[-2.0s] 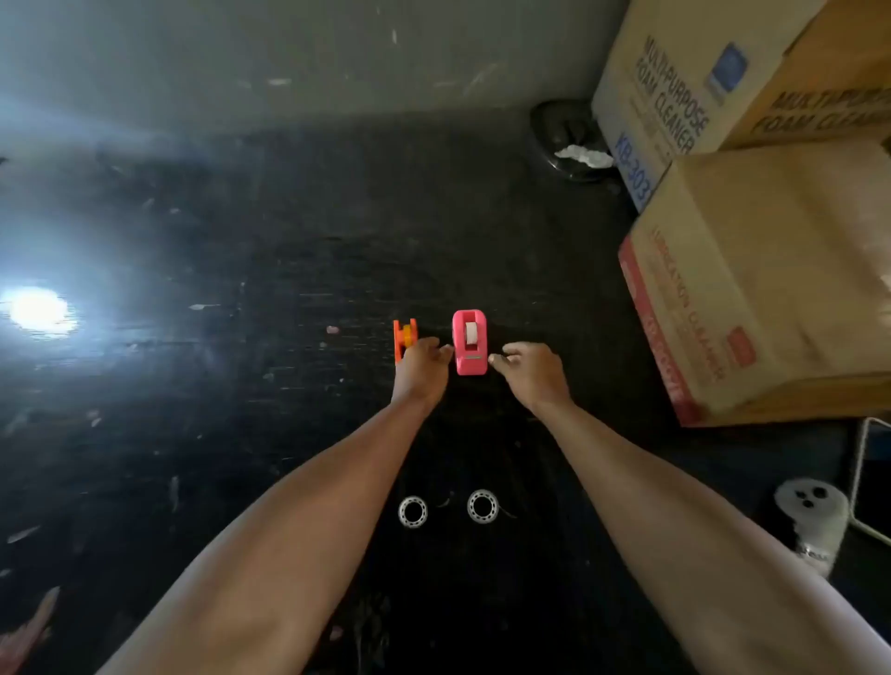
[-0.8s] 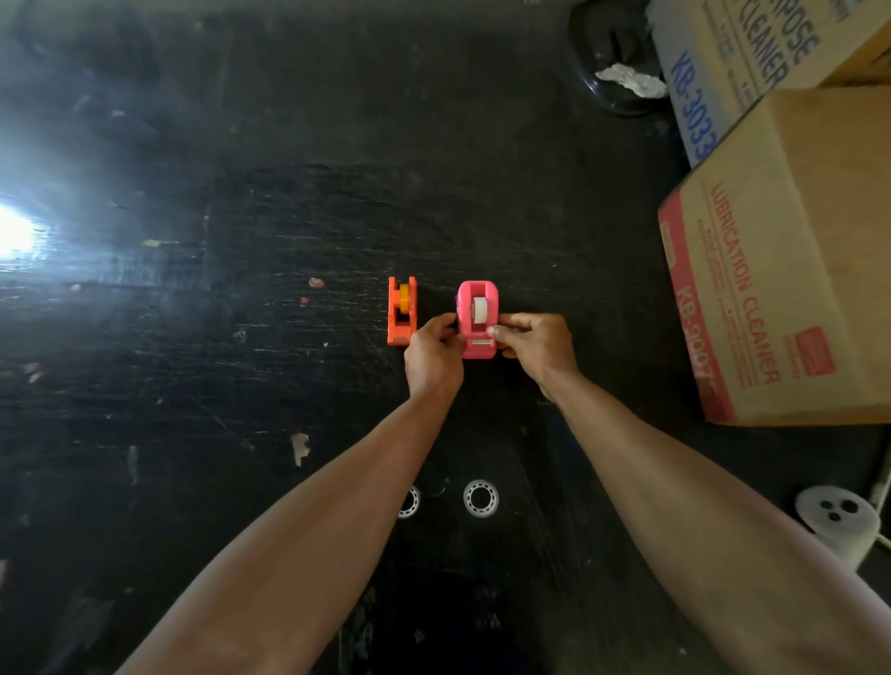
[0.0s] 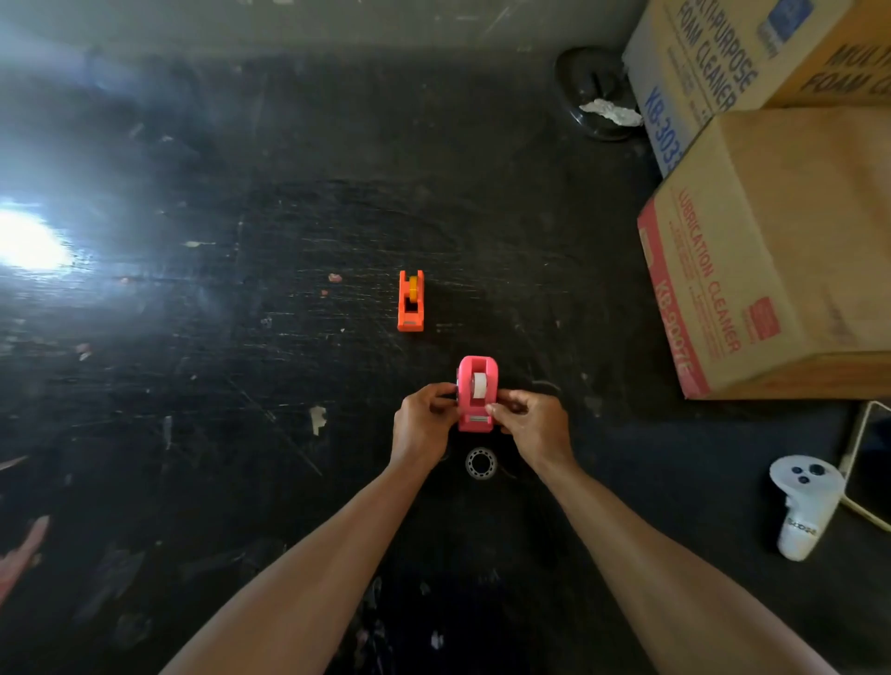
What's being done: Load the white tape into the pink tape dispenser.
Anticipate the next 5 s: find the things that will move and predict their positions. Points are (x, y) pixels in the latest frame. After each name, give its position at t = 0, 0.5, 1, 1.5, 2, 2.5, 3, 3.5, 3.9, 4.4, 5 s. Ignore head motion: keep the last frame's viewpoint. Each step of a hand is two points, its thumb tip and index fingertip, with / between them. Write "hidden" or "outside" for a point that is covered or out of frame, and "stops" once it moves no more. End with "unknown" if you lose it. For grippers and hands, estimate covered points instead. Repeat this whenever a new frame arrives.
thin white tape roll: (479, 385) (480, 386) (479, 384) (482, 385) (484, 404) (505, 428) (529, 453) (534, 468) (539, 462) (545, 454) hidden
white tape roll: (480, 463) (480, 463) (480, 463) (480, 463) (480, 463) (480, 463) (480, 463) (480, 463) (480, 463) (482, 464) (494, 450)
clear plastic tape spindle: hidden hidden hidden hidden (472, 407) (476, 429) (462, 452) (456, 460) (452, 462) (457, 457) (473, 446)
left hand: (456, 406)/(451, 384) (457, 407)/(449, 380) (456, 406)/(450, 378) (455, 396)/(454, 377) (465, 406)/(471, 399) (460, 428)/(466, 428) (445, 449)/(454, 452) (440, 456)/(448, 456) (437, 457)/(443, 456) (444, 453)/(451, 454) (467, 445)/(472, 442)
right hand: (491, 407)/(498, 390) (490, 401)/(498, 375) (481, 394)/(483, 358) (484, 392)/(483, 360) (490, 415)/(484, 377) (506, 447)/(503, 418) (530, 472)/(536, 443) (506, 494)/(523, 447) (481, 482)/(499, 432) (473, 479)/(485, 440) (488, 472)/(494, 431)

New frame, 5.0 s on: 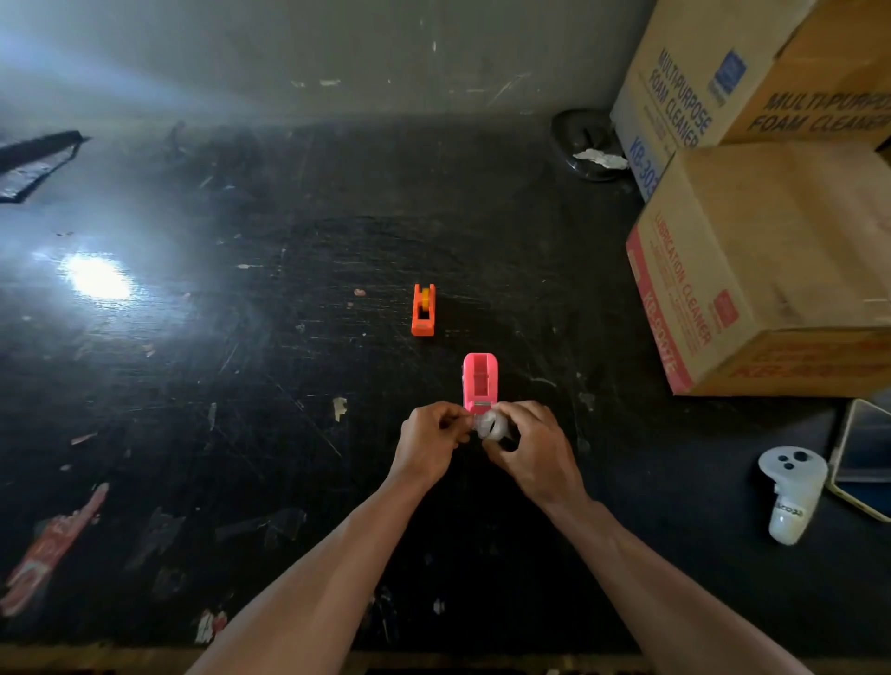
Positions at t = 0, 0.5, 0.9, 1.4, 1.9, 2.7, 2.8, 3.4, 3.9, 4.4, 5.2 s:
white tape roll: (491, 426) (490, 417) (484, 411) (485, 395) (486, 371) stops
clear plastic tape spindle: (473, 422) (476, 414) (473, 411) (474, 395) (476, 373) (474, 377) (475, 377) hidden hidden hidden hidden
left hand: (468, 420)/(472, 419) (466, 416)/(474, 414) (464, 412)/(471, 406) (470, 393)/(475, 392) (471, 373)/(474, 371) (467, 375)/(463, 371) (466, 375)/(463, 371) (467, 370)/(465, 346) (467, 370)/(464, 345) (476, 385)/(479, 356) (482, 384)/(480, 358)
right hand: (486, 445)/(492, 410) (483, 431)/(487, 395) (477, 430)/(492, 377) (484, 402)/(491, 381) (481, 376)/(485, 367) (481, 384)/(484, 371) (483, 383)/(487, 373) (487, 384)/(484, 374) (488, 394)/(484, 383) (491, 381)/(486, 375) (499, 369)/(493, 364)

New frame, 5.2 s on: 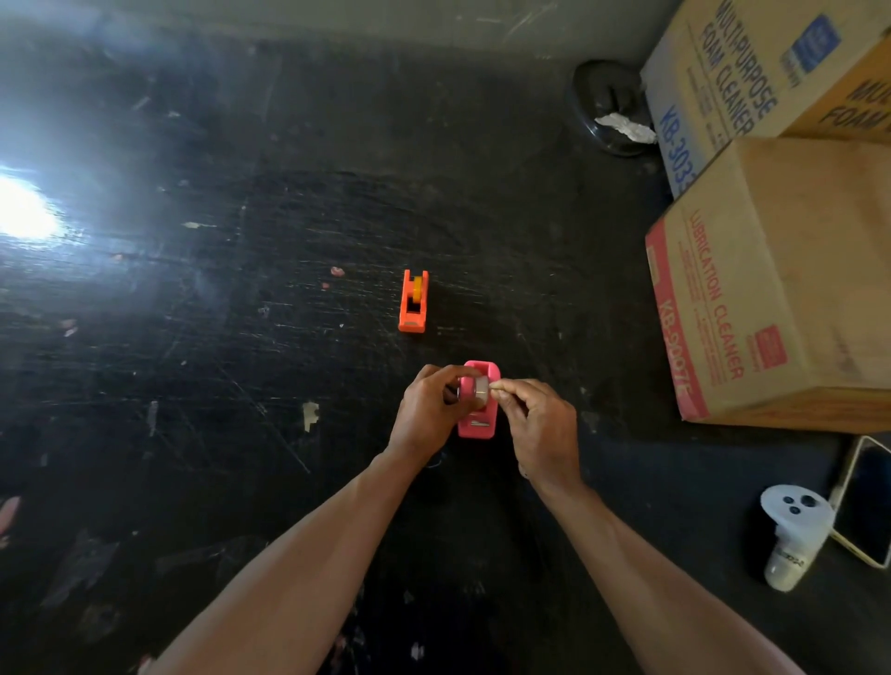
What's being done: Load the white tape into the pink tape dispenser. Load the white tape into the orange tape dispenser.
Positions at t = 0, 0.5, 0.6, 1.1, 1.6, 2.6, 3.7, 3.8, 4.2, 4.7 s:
pink tape dispenser: (479, 399) (480, 399) (481, 399) (481, 399) (481, 400) (494, 321) (493, 306) stops
orange tape dispenser body: (416, 302) (416, 302) (416, 302) (416, 302) (416, 302) (416, 302) (416, 302) (416, 302) (416, 305) (424, 377)
orange dispenser side cover: (404, 301) (404, 301) (404, 301) (404, 301) (404, 301) (404, 301) (404, 301) (404, 301) (403, 304) (409, 376)
white tape roll: (482, 390) (483, 390) (484, 389) (483, 389) (484, 390) (497, 316) (496, 296) stops
yellow tape roll: (416, 288) (416, 288) (416, 288) (416, 288) (416, 288) (416, 288) (416, 288) (416, 288) (416, 292) (422, 361)
left hand: (479, 402)/(477, 371) (477, 404)/(475, 367) (473, 406)/(476, 365) (465, 405)/(471, 364) (465, 404)/(466, 358) (455, 392)/(387, 330) (377, 320)/(374, 301) (382, 303)/(385, 292) (400, 296)/(404, 282) (410, 364)/(410, 349)
right hand: (502, 391)/(494, 384) (491, 417)/(488, 403) (491, 423)/(487, 408) (488, 447)/(489, 426) (474, 458)/(494, 417) (473, 331)/(514, 317) (421, 314)/(433, 298) (429, 296)/(434, 296) (425, 292)/(425, 296) (429, 370)/(428, 363)

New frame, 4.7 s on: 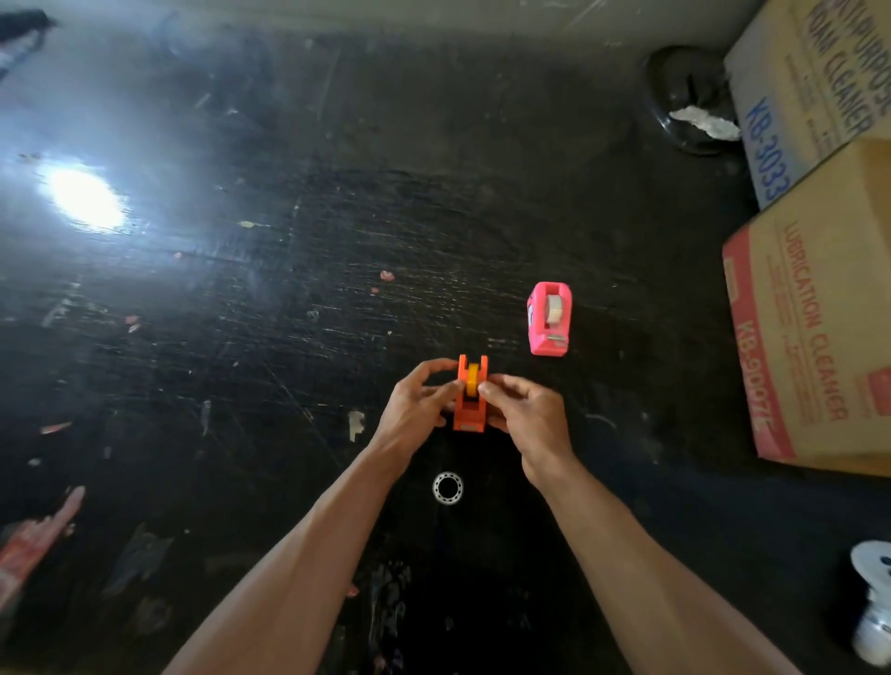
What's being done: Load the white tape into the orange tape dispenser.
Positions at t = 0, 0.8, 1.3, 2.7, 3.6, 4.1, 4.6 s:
orange tape dispenser body: (475, 395) (480, 487) (494, 492) (509, 495) (510, 504) (518, 517) (515, 510)
orange dispenser side cover: (459, 392) (441, 494) (391, 471) hidden (368, 537) stops
white tape roll: (447, 487) (447, 487) (447, 487) (447, 487) (447, 487) (449, 487) (475, 469)
yellow tape roll: (473, 379) (472, 469) (485, 474) (437, 442) stops
left hand: (461, 381)/(461, 365) (438, 473)/(440, 447) (407, 470)/(396, 445) (448, 454)/(437, 417) (450, 478)/(431, 434) (458, 502)/(444, 452) (479, 490)/(469, 444)
right hand: (480, 388)/(479, 380) (483, 481)/(480, 466) (493, 481)/(493, 468) (511, 487)/(509, 473) (515, 495)/(512, 482) (517, 509)/(516, 494) (518, 498)/(517, 484)

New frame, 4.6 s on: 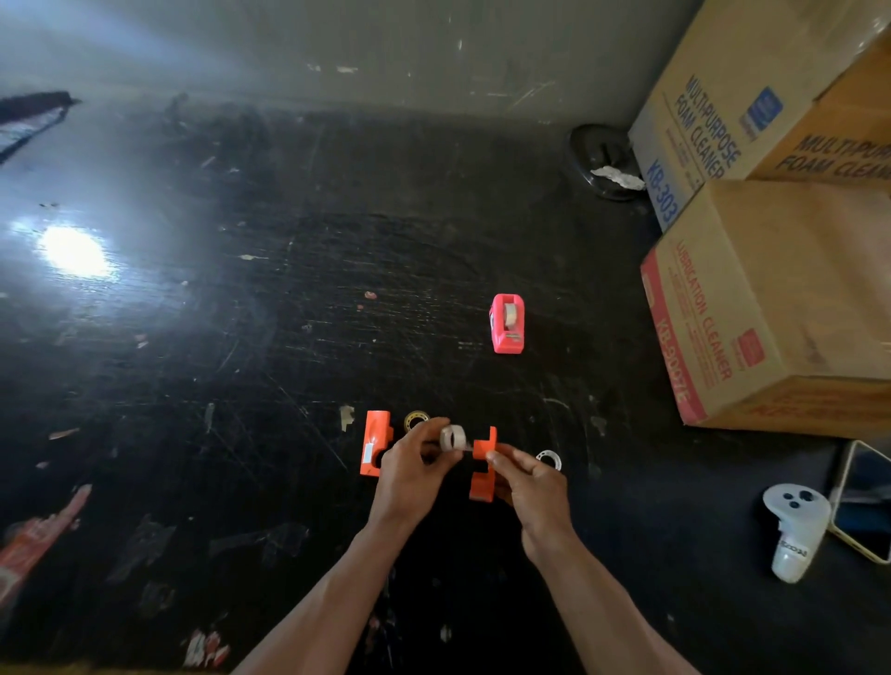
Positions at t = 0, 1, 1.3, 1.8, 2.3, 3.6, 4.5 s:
orange tape dispenser body: (487, 465) (466, 448) (466, 450) (459, 449) (460, 447) (477, 433) (474, 428)
orange dispenser side cover: (376, 443) (376, 443) (376, 443) (376, 443) (374, 432) (453, 420) (458, 415)
white tape roll: (452, 438) (461, 427) (462, 430) (455, 431) (455, 429) (473, 414) (471, 408)
left hand: (456, 450)/(446, 415) (460, 438)/(458, 415) (462, 442)/(459, 416) (435, 448)/(427, 417) (393, 438)/(363, 421) (457, 424)/(445, 398) (456, 425)/(450, 391)
right hand: (489, 453)/(487, 442) (470, 436)/(466, 424) (471, 438)/(464, 427) (465, 438)/(458, 428) (465, 437)/(460, 427) (483, 420)/(476, 410) (483, 416)/(475, 408)

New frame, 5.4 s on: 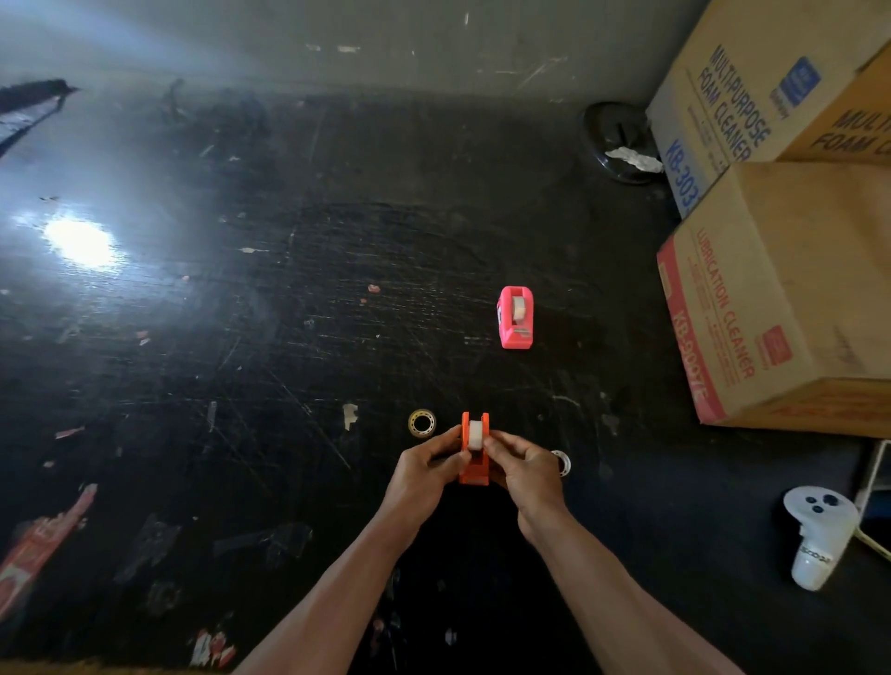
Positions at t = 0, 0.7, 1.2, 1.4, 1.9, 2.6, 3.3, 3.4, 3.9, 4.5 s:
left hand: (464, 458)/(460, 427) (483, 495)/(465, 408) (480, 492)/(466, 408) (480, 492)/(466, 408) (480, 492)/(466, 408) (482, 490)/(466, 407) (481, 500)/(463, 409) (478, 503)/(464, 411) (480, 493)/(468, 419) (472, 492)/(468, 431)
right hand: (486, 442)/(483, 431) (494, 443)/(497, 429) (485, 462)/(485, 430) (485, 465)/(479, 437) (487, 452)/(481, 441) (493, 477)/(485, 468) (494, 492)/(487, 478) (495, 493)/(488, 479) (497, 506)/(488, 482) (510, 491)/(495, 469)

